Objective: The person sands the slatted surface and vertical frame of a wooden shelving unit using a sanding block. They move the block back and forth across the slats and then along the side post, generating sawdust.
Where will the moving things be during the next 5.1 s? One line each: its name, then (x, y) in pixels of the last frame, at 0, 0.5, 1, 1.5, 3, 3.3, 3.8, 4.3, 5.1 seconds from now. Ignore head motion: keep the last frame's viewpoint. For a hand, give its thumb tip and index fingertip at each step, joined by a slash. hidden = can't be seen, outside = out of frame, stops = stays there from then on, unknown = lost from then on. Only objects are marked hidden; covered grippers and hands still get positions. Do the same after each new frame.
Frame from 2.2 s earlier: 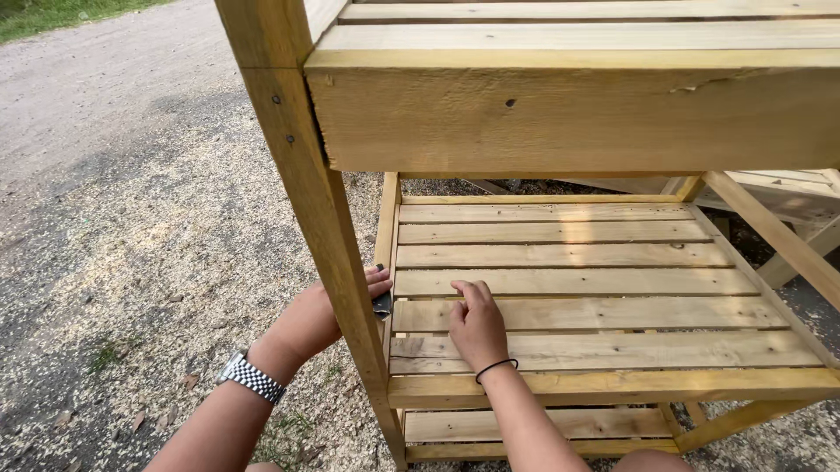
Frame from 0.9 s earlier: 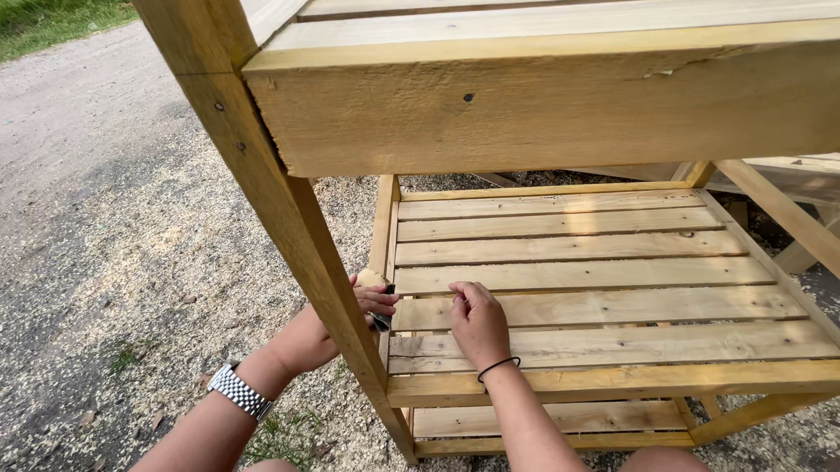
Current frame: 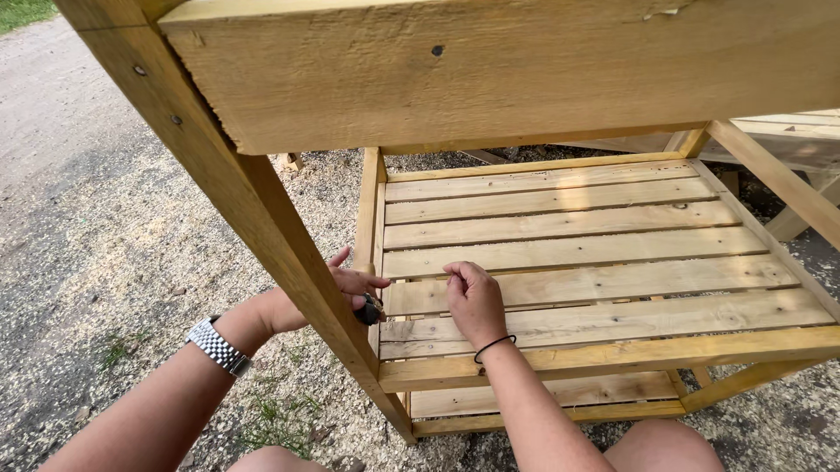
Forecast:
folded black sandpaper: (370, 309) (375, 304) (367, 304) (374, 360) (337, 267) (321, 229) (323, 224) (328, 283) (319, 187)
left hand: (361, 306)/(379, 312) (366, 298)/(384, 297) (332, 293)/(359, 291) (358, 333)/(369, 317) (345, 260)/(379, 252) (341, 267)/(386, 261) (342, 261)/(387, 254) (342, 263)/(374, 245) (345, 236)/(369, 220)
right hand: (456, 274)/(446, 270) (456, 274)/(449, 269) (458, 267)/(449, 263) (374, 385)/(371, 323) (315, 273)/(363, 190) (302, 231)/(350, 171) (307, 225)/(347, 176) (341, 269)/(366, 203) (334, 199)/(358, 137)

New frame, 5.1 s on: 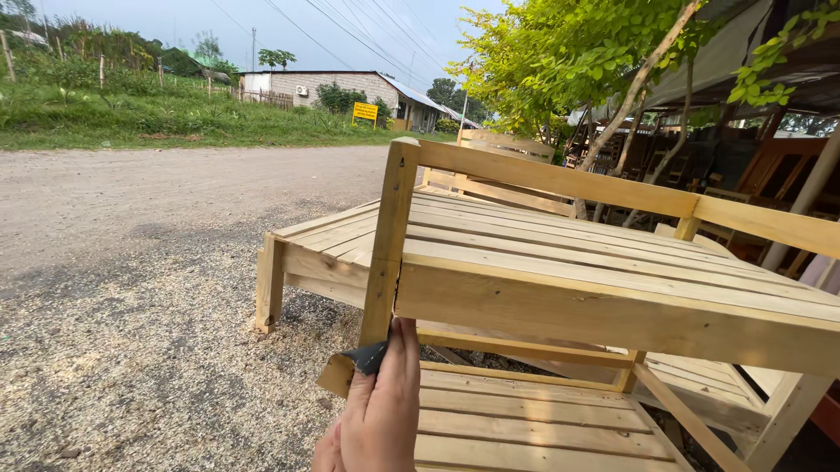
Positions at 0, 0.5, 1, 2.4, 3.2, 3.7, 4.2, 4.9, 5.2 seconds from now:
folded black sandpaper: (358, 363) (362, 392) (361, 324) (336, 413) (343, 381) (346, 387) (346, 387) (345, 463) (351, 420)
left hand: (348, 410)/(368, 399) (359, 407)/(377, 397) (332, 415)/(370, 440) (329, 428)/(355, 401) (352, 445)/(366, 430) (355, 432)/(371, 425) (316, 391)/(360, 394) (381, 299)/(375, 251) (377, 302)/(370, 256)
right hand: (368, 375)/(395, 333) (352, 385)/(396, 352) (358, 338)/(381, 329) (342, 429)/(384, 362) (357, 384)/(374, 341) (351, 385)/(363, 358) (354, 392)/(364, 370) (348, 451)/(357, 431) (359, 423)/(365, 393)

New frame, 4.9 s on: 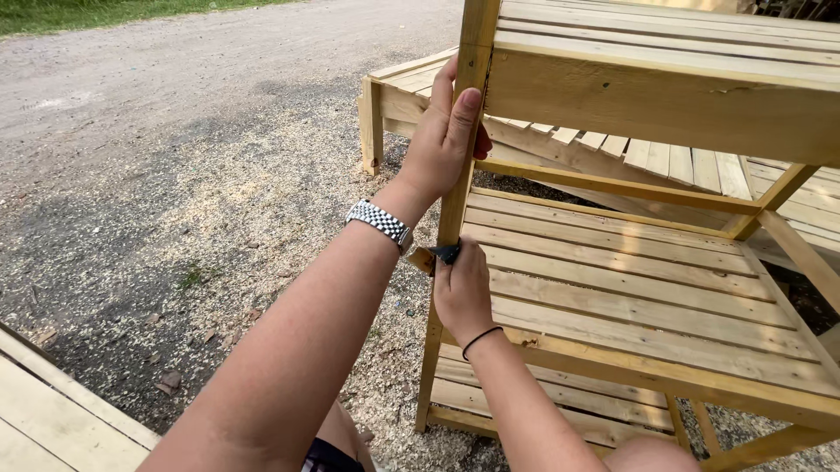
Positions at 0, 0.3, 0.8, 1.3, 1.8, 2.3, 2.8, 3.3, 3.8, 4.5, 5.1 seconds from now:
folded black sandpaper: (438, 256) (443, 224) (437, 245) (436, 260) (432, 291) (433, 294) (448, 232) (429, 201) (405, 238) (414, 209) (409, 251)
left hand: (475, 96)/(470, 53) (470, 100)/(464, 59) (461, 106)/(461, 62) (490, 117)/(458, 65) (489, 117)/(460, 62) (493, 115)/(461, 63) (519, 122)/(479, 54) (465, 101)/(446, 37) (437, 113)/(419, 77) (444, 114)/(418, 68) (440, 109)/(424, 75)
right hand: (441, 247)/(449, 234) (450, 227)/(456, 204) (439, 248)/(456, 228) (435, 261)/(460, 237) (431, 283)/(451, 254) (434, 285)/(449, 259) (448, 229)/(452, 211) (425, 198)/(430, 186) (397, 236)/(421, 219) (402, 216)/(427, 193) (404, 248)/(425, 229)

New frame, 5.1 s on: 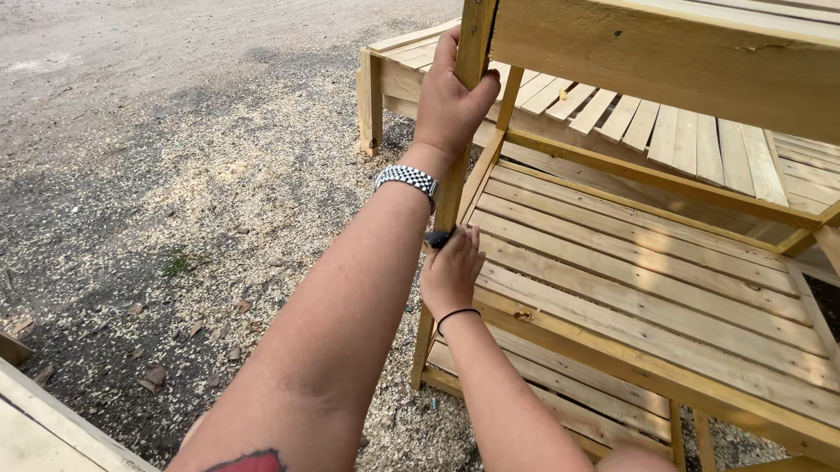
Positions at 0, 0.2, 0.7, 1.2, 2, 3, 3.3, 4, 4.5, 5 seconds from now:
folded black sandpaper: (438, 239) (446, 205) (462, 233) (435, 196) (444, 117) (461, 105) (485, 21) (454, 185) (461, 190) (463, 197)
left hand: (493, 75)/(476, 32) (492, 74)/(478, 32) (488, 94)/(457, 60) (431, 185)/(427, 187) (452, 117)/(445, 83) (464, 120)/(452, 50) (479, 65)/outside (447, 201)/(441, 143) (461, 204)/(466, 156) (463, 214)/(468, 167)
right hand: (434, 235)/(457, 215) (437, 205)/(464, 183) (461, 238)/(470, 228) (469, 212)/(482, 163) (546, 70)/outside (546, 71)/outside (543, 70)/outside (546, 71)/outside stops

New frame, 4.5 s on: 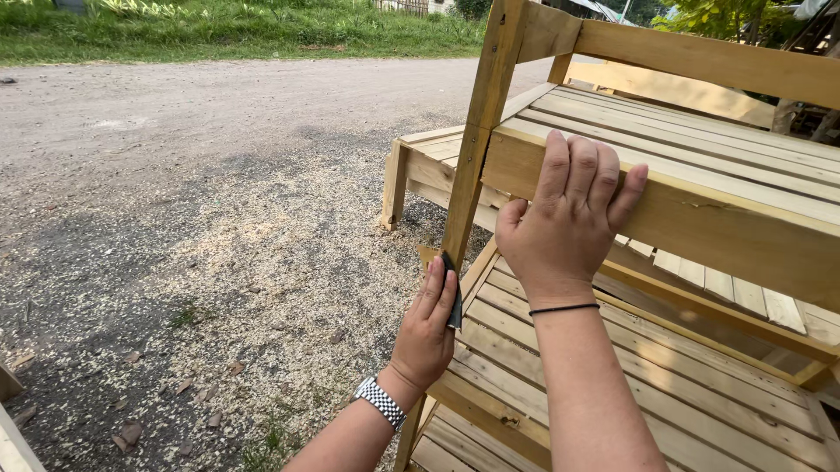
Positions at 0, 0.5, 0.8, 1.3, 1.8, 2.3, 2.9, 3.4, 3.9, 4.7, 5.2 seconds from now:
folded black sandpaper: (450, 288) (453, 294) (471, 231) (471, 227) (470, 240) (464, 228) (452, 212) (452, 210) (461, 189) (462, 268) (450, 271)
left hand: (450, 301)/(457, 259) (452, 310)/(459, 267) (462, 261)/(460, 219) (465, 253)/(462, 206) (462, 270)/(454, 221) (453, 263)/(454, 211) (436, 203)/(456, 207) (432, 180)/(464, 208) (430, 159)/(479, 182) (437, 244)/(456, 243) (458, 306)/(434, 257)

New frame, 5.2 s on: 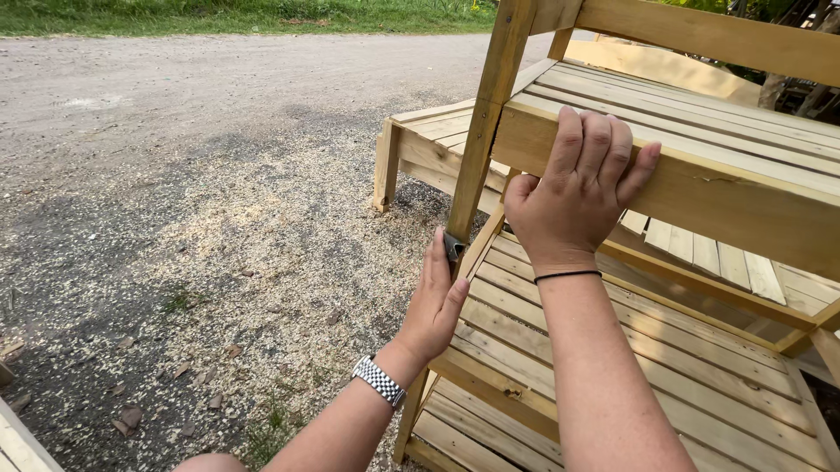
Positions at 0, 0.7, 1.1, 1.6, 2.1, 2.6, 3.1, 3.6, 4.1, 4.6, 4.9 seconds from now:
folded black sandpaper: (453, 248) (430, 308) (431, 280) (443, 251) (442, 237) (452, 226) (448, 197) (473, 292) (477, 196) (467, 187) (457, 233)
left hand: (463, 282)/(436, 235) (452, 321)/(430, 276) (434, 297)/(430, 268) (469, 278)/(441, 229) (475, 279)/(443, 224) (486, 273)/(443, 205) (456, 210)/(456, 205) (464, 283)/(477, 259) (450, 229)/(471, 234) (450, 242)/(473, 235) (459, 236)/(470, 253)
right hand: (541, 174)/(568, 121) (544, 172)/(569, 118) (545, 174)/(570, 120) (543, 175)/(569, 120) (537, 173)/(568, 120) (539, 174)/(566, 120) (540, 173)/(569, 110) (478, 290)/(472, 277) (448, 228)/(486, 197) (420, 231)/(481, 196) (426, 259)/(459, 212)

